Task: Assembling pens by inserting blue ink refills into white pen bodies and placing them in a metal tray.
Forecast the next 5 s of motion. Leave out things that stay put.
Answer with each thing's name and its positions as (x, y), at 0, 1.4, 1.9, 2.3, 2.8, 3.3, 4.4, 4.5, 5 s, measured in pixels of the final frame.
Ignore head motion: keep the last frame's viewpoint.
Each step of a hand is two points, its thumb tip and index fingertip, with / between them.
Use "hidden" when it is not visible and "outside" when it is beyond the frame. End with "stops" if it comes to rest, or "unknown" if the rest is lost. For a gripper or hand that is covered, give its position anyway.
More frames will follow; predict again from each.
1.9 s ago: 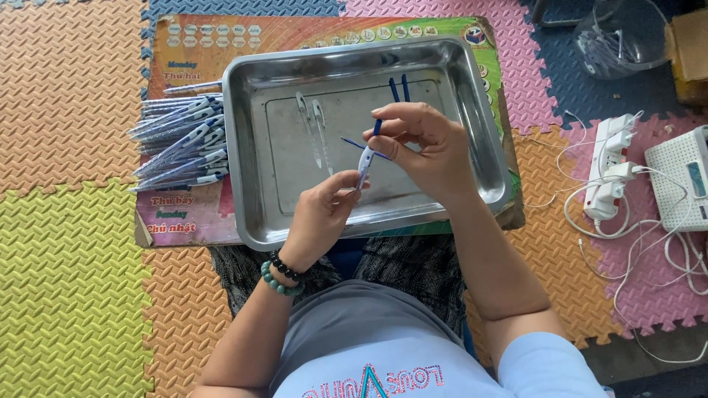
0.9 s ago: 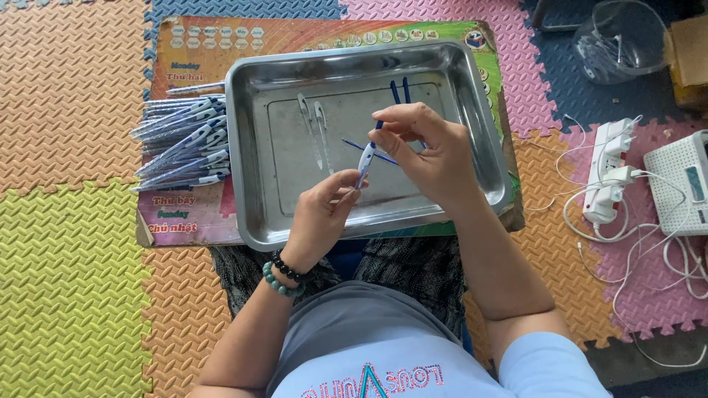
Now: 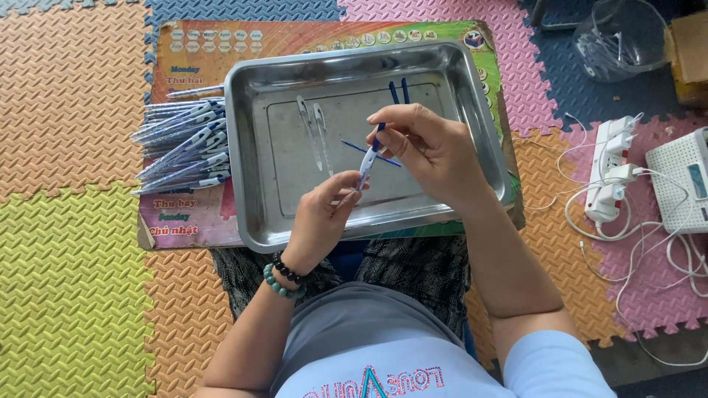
clear pen barrel with white top: (365, 169) (351, 174) (363, 159) (364, 160) (365, 161) (368, 164) (375, 167) stops
dark blue pen plunger: (378, 135) (359, 151) (388, 129) (393, 135) (394, 138) (397, 139) hidden hidden hidden
left hand: (358, 194)/(366, 174) (351, 187)/(355, 169) (346, 187)/(354, 165) (341, 185)/(351, 165) (344, 185)/(354, 167) (349, 187)/(357, 172) (351, 188)/(361, 171) stops
right hand: (382, 135)/(371, 120) (362, 156)/(349, 142) (396, 125)/(392, 117) (396, 134)/(394, 131) (395, 133)/(397, 139) (398, 136)/(395, 136) (404, 140)/(407, 145) (405, 136)/(409, 145) (401, 141)/(408, 156)

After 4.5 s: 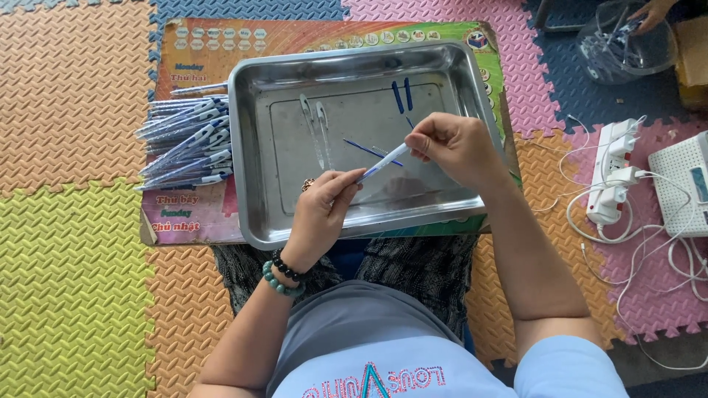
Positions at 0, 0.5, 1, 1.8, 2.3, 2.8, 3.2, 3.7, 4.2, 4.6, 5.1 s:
clear pen barrel with white top: (378, 166) (375, 169) (379, 168) (378, 167) (378, 168) (379, 157) (382, 155) (381, 156) (378, 151) (383, 126) (385, 126)
dark blue pen plunger: hidden hidden hidden (410, 145) (409, 144) (418, 123) (427, 122) (427, 123) (433, 129) (454, 115) (454, 119)
left hand: (354, 187)/(364, 169) (353, 189)/(365, 173) (357, 191)/(366, 175) (354, 189)/(366, 174) (357, 190)/(367, 174) (359, 191)/(352, 169) (354, 188)/(344, 177) (353, 187)/(343, 180) (338, 173)/(330, 167) (336, 142)/(328, 126) (339, 143)/(326, 117)
right hand: (407, 136)/(412, 145) (403, 140)/(410, 156) (407, 129)/(418, 159) (412, 139)/(411, 141) (409, 146)/(406, 139) (417, 124)/(417, 119) (428, 123)/(428, 114) (429, 127)/(429, 115) (432, 133)/(435, 118) (444, 117)/(464, 108) (443, 125)/(465, 114)

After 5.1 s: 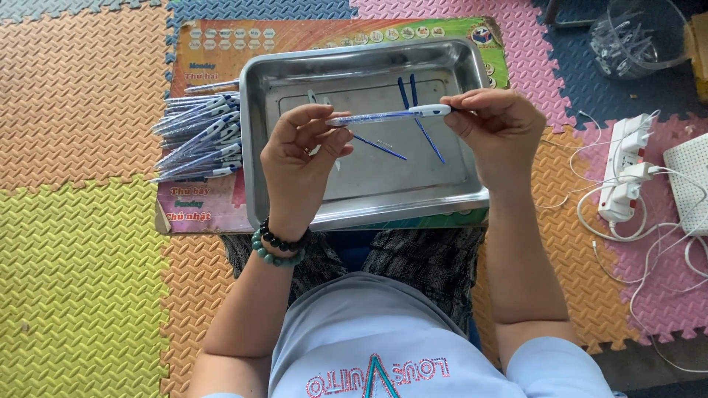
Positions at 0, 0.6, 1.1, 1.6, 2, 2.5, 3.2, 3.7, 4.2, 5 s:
clear pen barrel with white top: (386, 116) (379, 124) (392, 143) (383, 150) (382, 153) (376, 163) (373, 161) (366, 155) (349, 151) (341, 157)
dark blue pen plunger: (454, 108) (445, 117) (432, 119) (415, 122) (412, 126) (424, 112) (397, 167) stops
blue ink refill: hidden hidden hidden hidden hidden hidden (375, 159) (413, 127) (430, 114) (428, 120)
left hand: (341, 132)/(329, 107) (333, 135)/(329, 119) (374, 186)/(374, 147) (364, 173)/(371, 157) (366, 181)/(373, 164) (357, 187)/(365, 173) (357, 185)/(363, 166) (350, 173)/(340, 157) (334, 169)/(320, 158) (326, 160)/(316, 149)
right hand: (443, 115)/(465, 104) (433, 124)/(453, 111) (423, 130)/(434, 105) (416, 118)/(417, 120) (410, 119)/(412, 126) (445, 95)/(443, 95) (404, 130)/(401, 138) (445, 103)/(441, 114) (477, 88)/(469, 99) (472, 93)/(467, 104)

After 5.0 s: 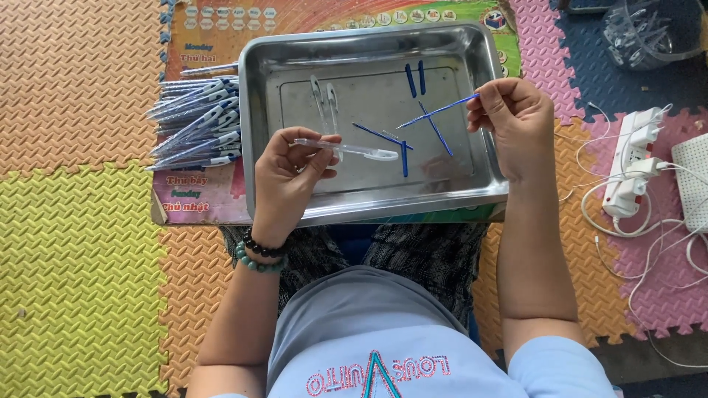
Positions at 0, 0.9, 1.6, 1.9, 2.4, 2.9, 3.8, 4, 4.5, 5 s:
clear pen barrel with white top: (346, 148) (347, 147) (331, 136) (328, 140) (310, 115) (331, 125) (375, 148) (379, 155) (381, 159) (368, 155)
blue ink refill: (438, 111) (407, 128) (392, 171) (401, 174) (416, 166) (411, 164) (433, 127) (435, 104) (433, 102) (367, 158)
small metal spring: hidden (371, 144) (367, 133) (377, 125) (395, 117) (391, 114) hidden hidden hidden hidden
left hand: (331, 151)/(320, 139) (369, 149)/(369, 145) (364, 140)/(359, 126) (337, 127)/(349, 125) (288, 118)/(279, 114) (301, 129)/(297, 123) (364, 177)/(371, 152) (368, 181)/(375, 159) (369, 184)/(377, 161) (367, 177)/(370, 152)
right hand: (486, 82)/(480, 94) (445, 102)/(442, 112) (375, 134)/(373, 129) (390, 122)/(389, 119) (411, 118)/(411, 113) (407, 116)/(405, 109) (444, 82)/(452, 74) (472, 65)/(483, 65) (474, 56)/(488, 60) (392, 112)/(385, 101)

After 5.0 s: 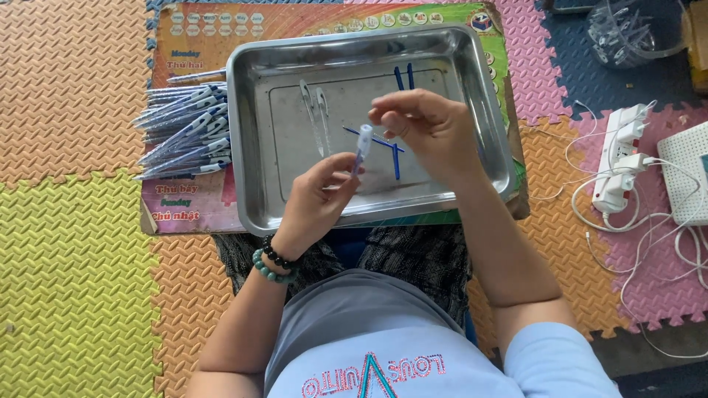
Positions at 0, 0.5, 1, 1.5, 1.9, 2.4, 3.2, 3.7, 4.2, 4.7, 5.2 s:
clear pen barrel with white top: (360, 158) (347, 150) (363, 156) (363, 156) (364, 157) (374, 161) (357, 156) (357, 152) (359, 151) (178, 128) (187, 134)
dark blue pen plunger: (396, 163) (395, 134) (395, 103) (408, 92) (394, 124) (405, 115) (372, 113) (372, 119) (375, 117) hidden hidden
left hand: (359, 181)/(362, 156) (348, 174)/(351, 148) (353, 181)/(360, 157) (353, 182)/(361, 157) (354, 180)/(361, 150) (360, 184)/(372, 161) (353, 180)/(358, 150) (348, 178)/(354, 152) (348, 177)/(355, 152) (159, 133)/(176, 119) (178, 144)/(189, 123)
right hand: (382, 116)/(374, 104) (389, 155)/(394, 151) (397, 100)/(404, 80) (412, 91)/(405, 67) (399, 122)/(393, 110) (391, 127)/(404, 100) (369, 121)/(367, 102) (377, 117)/(370, 115) (379, 113)/(372, 113) (414, 111)/(413, 104) (435, 110)/(434, 106)

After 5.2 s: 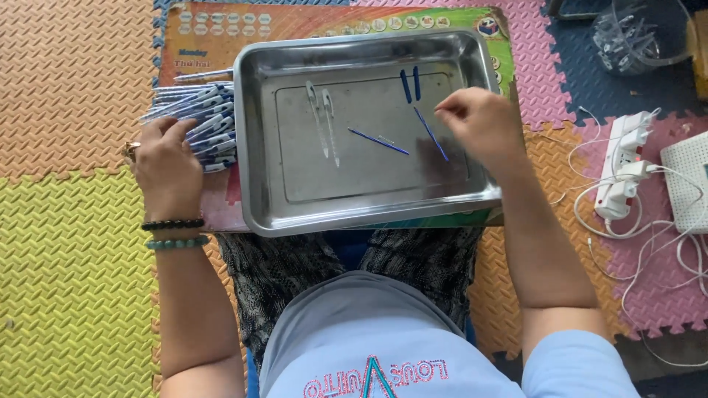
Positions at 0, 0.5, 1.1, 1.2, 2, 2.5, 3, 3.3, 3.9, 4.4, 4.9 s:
clear pen barrel with white top: (317, 118) (316, 115) (338, 120) (365, 141) (377, 159) (326, 141) (380, 186) (360, 162) (296, 142) stops
clear pen barrel with white top: (331, 127) (331, 127) (345, 132) stops
blue ink refill: (378, 140) (378, 140) (378, 140) (378, 140) (378, 140) (378, 140) (408, 144) (447, 128) (454, 132) (436, 136) (433, 138)
small metal spring: (386, 139) (400, 131) (420, 119) (425, 116) (393, 126) hidden hidden hidden hidden hidden hidden
left hand: (183, 144)/(195, 124) (323, 136)/(327, 133) (329, 153)/(331, 131) (359, 171)/(362, 145) (363, 185)/(369, 158) (341, 168)/(336, 142) (372, 200)/(381, 183) (362, 185)/(364, 166) (314, 159)/(305, 138) (313, 161)/(307, 135) (315, 164)/(309, 132)
right hand: (441, 115)/(439, 112) (388, 142)/(388, 144) (421, 120)/(419, 108) (424, 110)/(433, 94) (399, 125)/(401, 114) (398, 138)/(396, 136) (428, 164)/(428, 156) (467, 146)/(467, 142) (503, 124)/(498, 127) (471, 117)/(482, 99) (466, 118)/(474, 107)

